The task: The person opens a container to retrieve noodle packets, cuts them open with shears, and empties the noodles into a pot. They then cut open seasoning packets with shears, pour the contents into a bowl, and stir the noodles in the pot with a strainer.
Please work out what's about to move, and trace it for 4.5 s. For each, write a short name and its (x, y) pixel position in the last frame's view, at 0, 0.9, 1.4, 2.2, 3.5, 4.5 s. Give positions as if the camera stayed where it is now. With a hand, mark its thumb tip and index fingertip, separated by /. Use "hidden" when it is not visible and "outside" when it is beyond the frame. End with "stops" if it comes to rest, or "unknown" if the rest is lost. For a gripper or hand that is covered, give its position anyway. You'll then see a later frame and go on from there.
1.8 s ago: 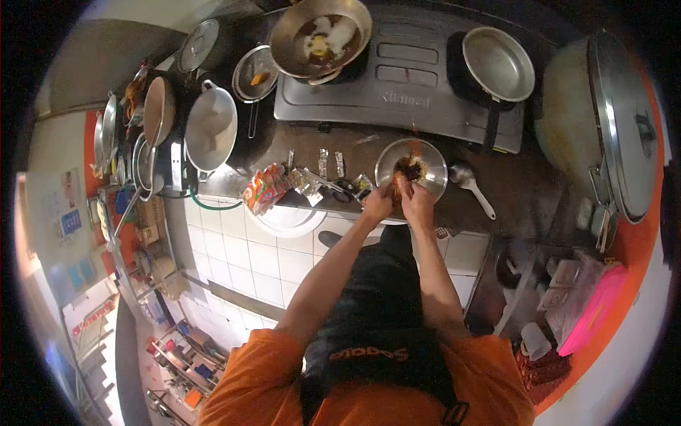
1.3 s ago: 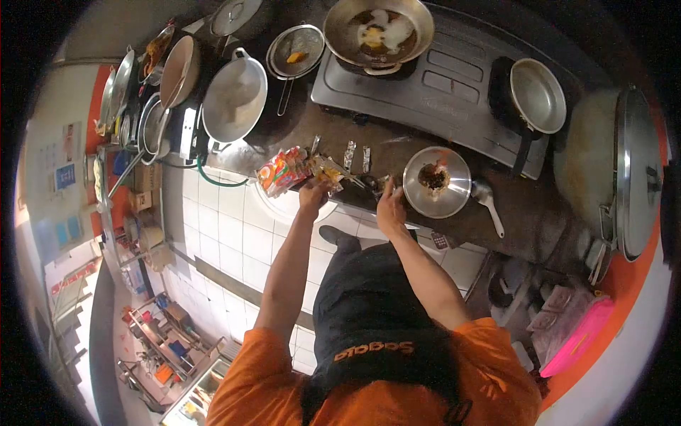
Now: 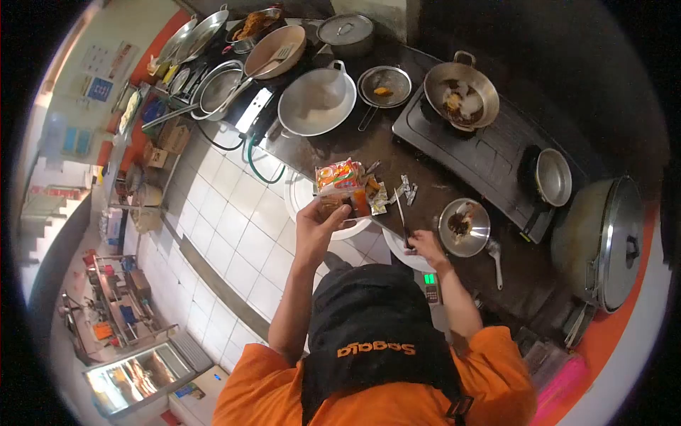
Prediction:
clear sachet of oil and sauce: (346, 201) (404, 208) (390, 203) (405, 211) (448, 226) (451, 229)
black-handled kitchen shears: (405, 228) (455, 213) (442, 204) (435, 200) (399, 207) (399, 207)
left hand: (345, 207)/(344, 199) (414, 218)/(414, 203) (401, 211)/(401, 199) (412, 219)/(415, 206) (441, 238)/(440, 234) (446, 238)/(442, 238)
right hand: (407, 241)/(408, 241) (467, 256)/(492, 210) (457, 241)/(483, 208) (450, 231)/(476, 202) (458, 308)/(458, 308) (459, 290)/(458, 291)

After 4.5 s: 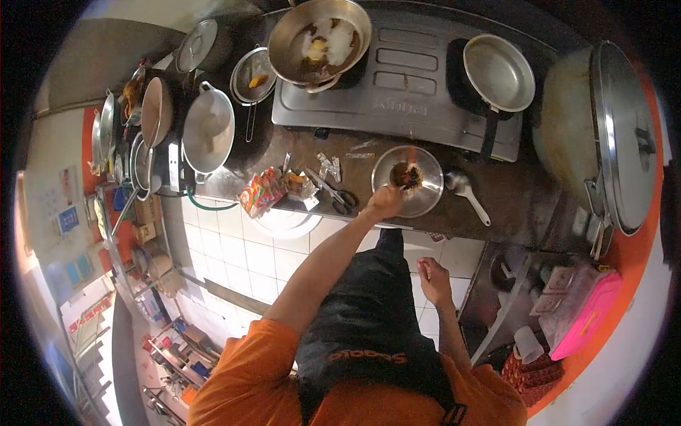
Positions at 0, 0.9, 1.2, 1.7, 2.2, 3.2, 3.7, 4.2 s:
small orange sauce sachet: (295, 181) (295, 181) (300, 181) (311, 182) (284, 239) (245, 330) (250, 335) (294, 340)
bunch of foil wrapper strips: (329, 166) (329, 166) (320, 167) (324, 172) (323, 199) (325, 217) (324, 237) (415, 351)
empty silver seasoning sachet: (309, 197) (305, 191) (308, 183) (297, 199) (285, 217) (306, 222) (318, 244) (415, 360)
left hand: (397, 197)/(394, 198) (308, 200)/(294, 193) (307, 194)/(291, 177) (302, 185)/(298, 184) (282, 238)/(277, 236) (248, 329)/(245, 326) (258, 335)/(254, 334) (308, 353)/(307, 349)
right hand: (420, 263)/(422, 262) (353, 154)/(348, 144) (321, 168)/(312, 152) (320, 170)/(319, 166) (315, 203)/(318, 199) (315, 225)/(318, 221) (320, 243)/(322, 240) (411, 353)/(412, 356)

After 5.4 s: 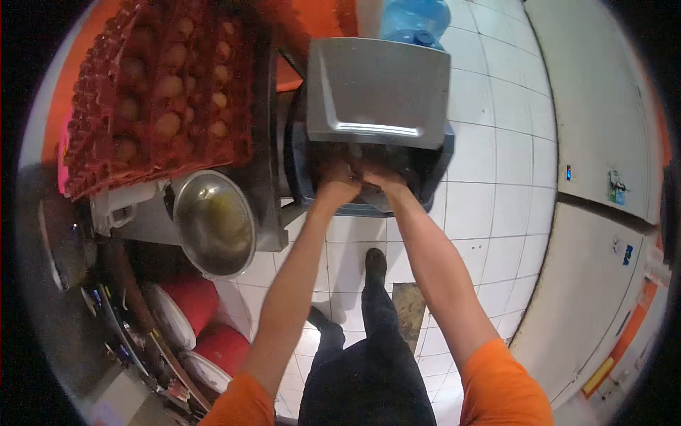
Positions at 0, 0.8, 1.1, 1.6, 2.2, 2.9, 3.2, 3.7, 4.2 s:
gray trash bin swing lid: (378, 94) (322, 172) (332, 182) hidden hidden hidden hidden hidden hidden
left hand: (353, 176)/(354, 160) (282, 382)/(273, 369) (287, 400)/(281, 391) (313, 422)/(323, 416) outside outside outside outside outside
right hand: (347, 164)/(355, 150) (343, 200)/(351, 192) (362, 195)/(356, 185) (281, 241)/(273, 229) (197, 336)/(197, 329) outside outside outside outside

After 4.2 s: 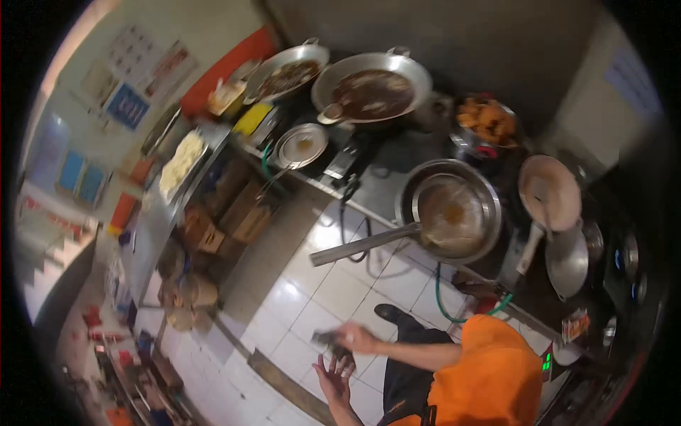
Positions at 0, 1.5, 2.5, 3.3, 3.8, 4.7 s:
dark cleaning cloth: (332, 343) (626, 280) (606, 323) (591, 308) stops
red instant noodle packet: (576, 325) (576, 325) (576, 325) (576, 325) (605, 338) (645, 295)
left hand: (315, 365)/(322, 356) (530, 417)/(520, 414) (598, 371)/(593, 362) (570, 398)/(567, 390) (573, 404)/(565, 396) (656, 285)/(652, 288)
right hand: (338, 341)/(329, 332) (633, 293)/(634, 288) (628, 330)/(625, 326) (605, 326)/(607, 316) (615, 348)/(615, 343) unknown

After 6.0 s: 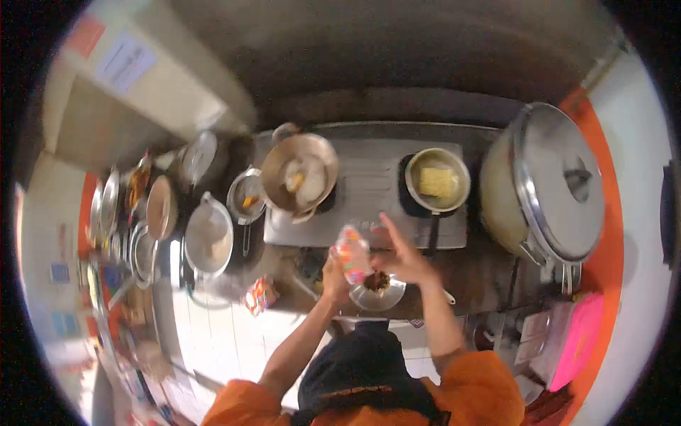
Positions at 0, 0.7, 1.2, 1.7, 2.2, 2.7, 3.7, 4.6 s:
red instant noodle packet: (352, 253) (318, 285) stops
red instant noodle packet: (261, 295) (255, 288) (282, 273) (407, 213) (439, 185) (434, 181) (439, 163) (433, 162)
left hand: (335, 249)/(350, 245) (263, 303)/(244, 284) (297, 284)/(275, 260) (402, 221)/(396, 195) (429, 200)/(430, 191) (425, 197)/(425, 177) (422, 169)/(423, 149) (418, 143)/(421, 142)
right hand: (374, 261)/(381, 220) (308, 274)/(303, 264) (296, 279)/(300, 265) (426, 199)/(423, 188) (431, 193)/(435, 184) (463, 175)/(466, 163) (461, 164)/(459, 152) (448, 158)/(444, 158)

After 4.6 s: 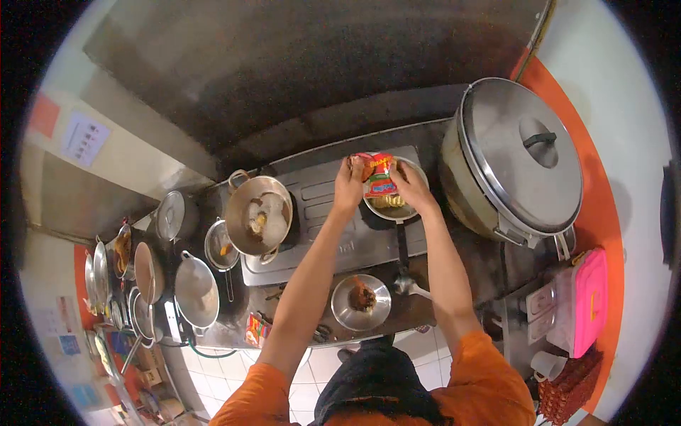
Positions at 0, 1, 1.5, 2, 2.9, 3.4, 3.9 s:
red instant noodle packet: (377, 175) (388, 181) (389, 176) (392, 177) (393, 184) (388, 180) (393, 184)
left hand: (358, 159)/(362, 157) (370, 176)/(359, 168) (383, 199)/(372, 157) (386, 195)/(377, 158) (386, 210)/(375, 164) (375, 197)/(360, 176) (392, 210)/(372, 180)
right hand: (392, 166)/(390, 166) (406, 163)/(405, 159) (397, 177)/(402, 170) (400, 179)/(405, 172) (401, 164)/(405, 169) (400, 158)/(401, 163) (401, 157)/(398, 167)

